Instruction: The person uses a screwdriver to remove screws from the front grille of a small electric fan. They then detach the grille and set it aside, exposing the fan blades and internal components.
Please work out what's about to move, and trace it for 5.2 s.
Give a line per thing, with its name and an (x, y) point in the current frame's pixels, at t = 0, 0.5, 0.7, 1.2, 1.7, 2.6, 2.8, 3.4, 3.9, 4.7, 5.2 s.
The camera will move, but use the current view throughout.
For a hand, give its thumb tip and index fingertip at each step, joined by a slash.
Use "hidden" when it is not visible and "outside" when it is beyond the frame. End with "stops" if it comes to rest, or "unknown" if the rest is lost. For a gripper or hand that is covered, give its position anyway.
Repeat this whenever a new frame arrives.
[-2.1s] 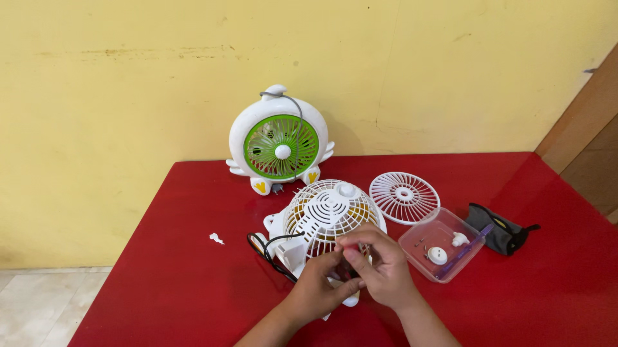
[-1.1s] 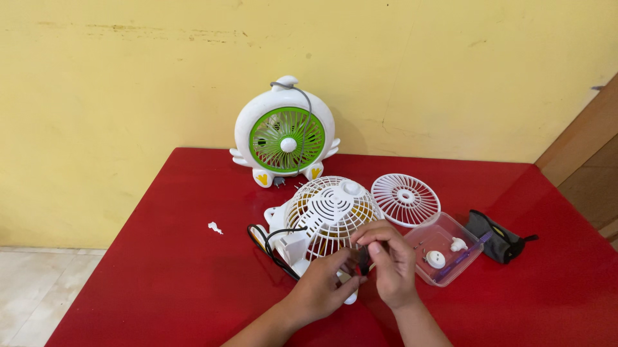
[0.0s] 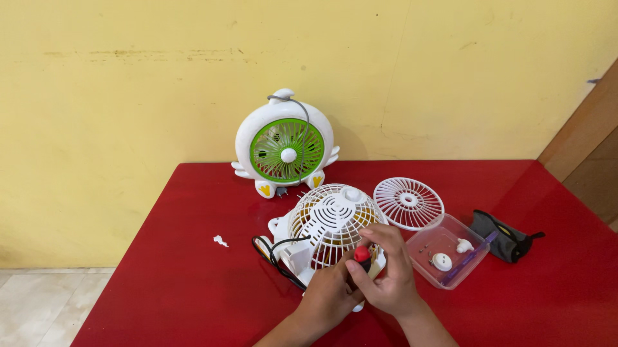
left hand: (367, 291)/(362, 254) (361, 295)/(357, 244) (364, 293)/(362, 241) (362, 295)/(359, 237) (361, 295)/(359, 241) (362, 293)/(361, 258) (361, 294)/(359, 245) (358, 288)/(356, 244) (360, 292)/(357, 244) (360, 291)/(355, 285) (359, 296)/(352, 287)
right hand: (350, 261)/(366, 232) (371, 256)/(361, 234) (366, 256)/(363, 230) (356, 266)/(370, 230) (347, 261)/(367, 232) (356, 251)/(370, 225) (356, 254)/(369, 226) (348, 263)/(365, 230) (340, 265)/(358, 237) (348, 262)/(355, 234) (338, 270)/(365, 232)

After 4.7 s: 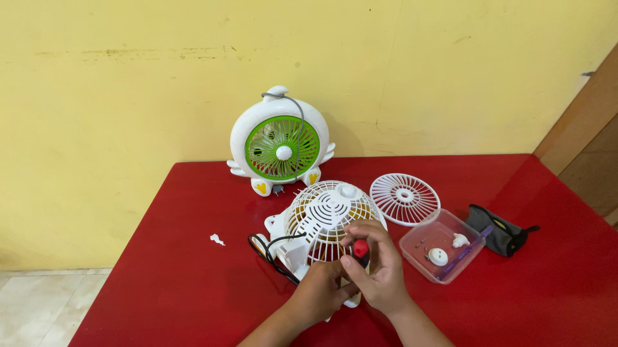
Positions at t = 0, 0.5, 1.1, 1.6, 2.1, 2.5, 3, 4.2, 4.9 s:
red and black screwdriver: (358, 260) (350, 266) (361, 261) (358, 271) (354, 269) (358, 264) (351, 264) (363, 272) (361, 274)
left hand: (358, 288)/(353, 282) (357, 293)/(350, 284) (360, 292)/(355, 292) (363, 293)/(354, 289) (362, 300)/(353, 290) (359, 299)/(355, 288) (361, 296)/(353, 289) (369, 301)/(358, 290) (371, 306)/(357, 288)
right hand: (345, 259)/(352, 232) (335, 267)/(361, 229) (367, 250)/(357, 231) (345, 264)/(368, 224) (348, 265)/(364, 227) (370, 251)/(361, 236) (345, 264)/(355, 235) (406, 227)/(363, 221) (370, 263)/(354, 228)

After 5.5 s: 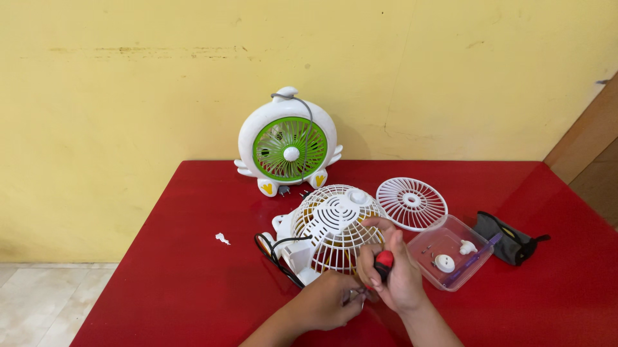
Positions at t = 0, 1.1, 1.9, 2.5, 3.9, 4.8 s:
red and black screwdriver: (379, 273) (367, 271) (356, 264) (396, 244) (353, 260) (370, 257)
white fan with yellow blades and black cord: (333, 237) (333, 237) (333, 237) (319, 236) (321, 242) (326, 227)
left hand: (362, 301)/(366, 303) (367, 305)/(358, 293) (359, 299)/(352, 290) (339, 266)/(321, 271) (309, 278)/(325, 234) (307, 263)/(324, 227)
right hand: (400, 231)/(363, 227) (379, 249)/(380, 234) (343, 260)/(358, 242) (415, 225)/(410, 214) (375, 243)/(350, 256) (404, 244)/(371, 257)

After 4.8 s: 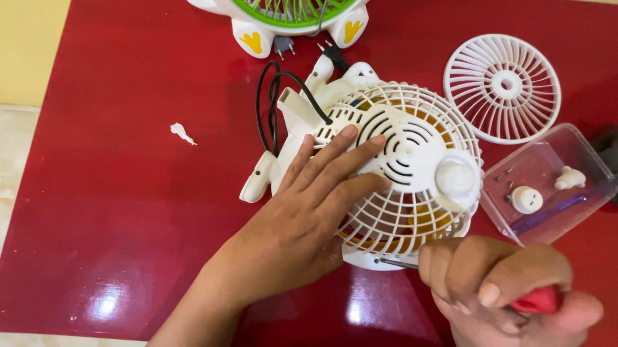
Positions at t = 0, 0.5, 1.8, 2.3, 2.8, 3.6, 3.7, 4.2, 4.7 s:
red and black screwdriver: (483, 286) (461, 275) outside outside outside outside outside stops
white fan with yellow blades and black cord: (381, 171) (386, 162) (380, 198) stops
left hand: (331, 232)/(383, 182) (343, 224)/(383, 177) outside/(461, 337) outside/(442, 308) outside/(453, 322) outside/(466, 318) outside/(476, 322) outside outside/(473, 337)
right hand: (600, 299)/(494, 298) (509, 309)/(467, 294) outside/(426, 217) outside/(428, 335) outside/(452, 334) outside/(451, 328) outside/(445, 340) outside outside/(492, 335)

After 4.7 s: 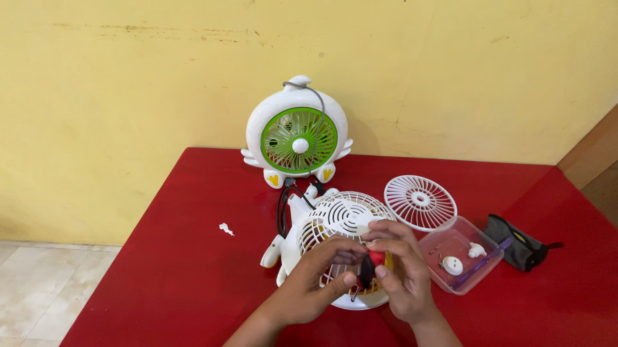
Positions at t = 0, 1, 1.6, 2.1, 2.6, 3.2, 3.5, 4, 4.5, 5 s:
left hand: (355, 278)/(362, 247) (338, 268)/(373, 254) (358, 277)/(363, 252) (363, 285)/(360, 245) (366, 289)/(362, 248) (370, 294)/(370, 255) (372, 292)/(369, 257) (368, 288)/(355, 253) (366, 290)/(351, 251) (365, 292)/(356, 242)
right hand: (375, 266)/(369, 246) (354, 273)/(368, 250) (376, 263)/(369, 247) (377, 263)/(370, 253) (369, 274)/(374, 256) (358, 277)/(367, 259) (375, 270)/(359, 264) (364, 269)/(369, 249) (359, 272)/(355, 258) (372, 267)/(361, 260)

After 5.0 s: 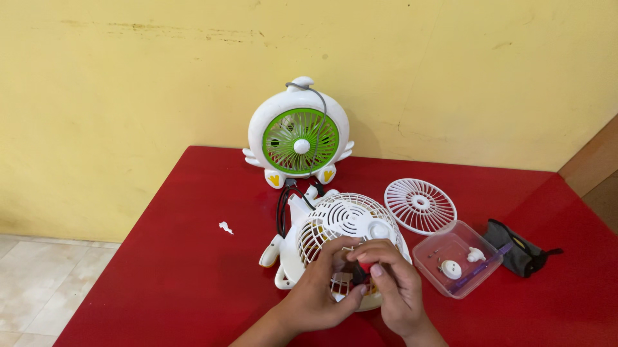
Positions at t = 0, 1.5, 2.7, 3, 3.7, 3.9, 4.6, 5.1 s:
red and black screwdriver: (360, 273) (356, 278) (357, 269) (353, 266) (364, 248) (371, 241) (364, 253) (358, 256)
white fan with yellow blades and black cord: (342, 249) (342, 249) (340, 249) (338, 248) (336, 234) (336, 233) (331, 236) (326, 233)
left hand: (364, 294)/(356, 243) (363, 300)/(357, 239) (342, 292)/(350, 230) (345, 288)/(346, 228) (346, 268)/(303, 205) (346, 269)/(302, 205) (344, 270)/(303, 210) (342, 270)/(305, 210)
right hand: (372, 268)/(361, 262) (356, 279)/(356, 259) (350, 269)/(360, 247) (352, 270)/(355, 248) (352, 251)/(367, 228) (361, 247)/(376, 220) (371, 256)/(370, 232) (365, 258)/(365, 235)

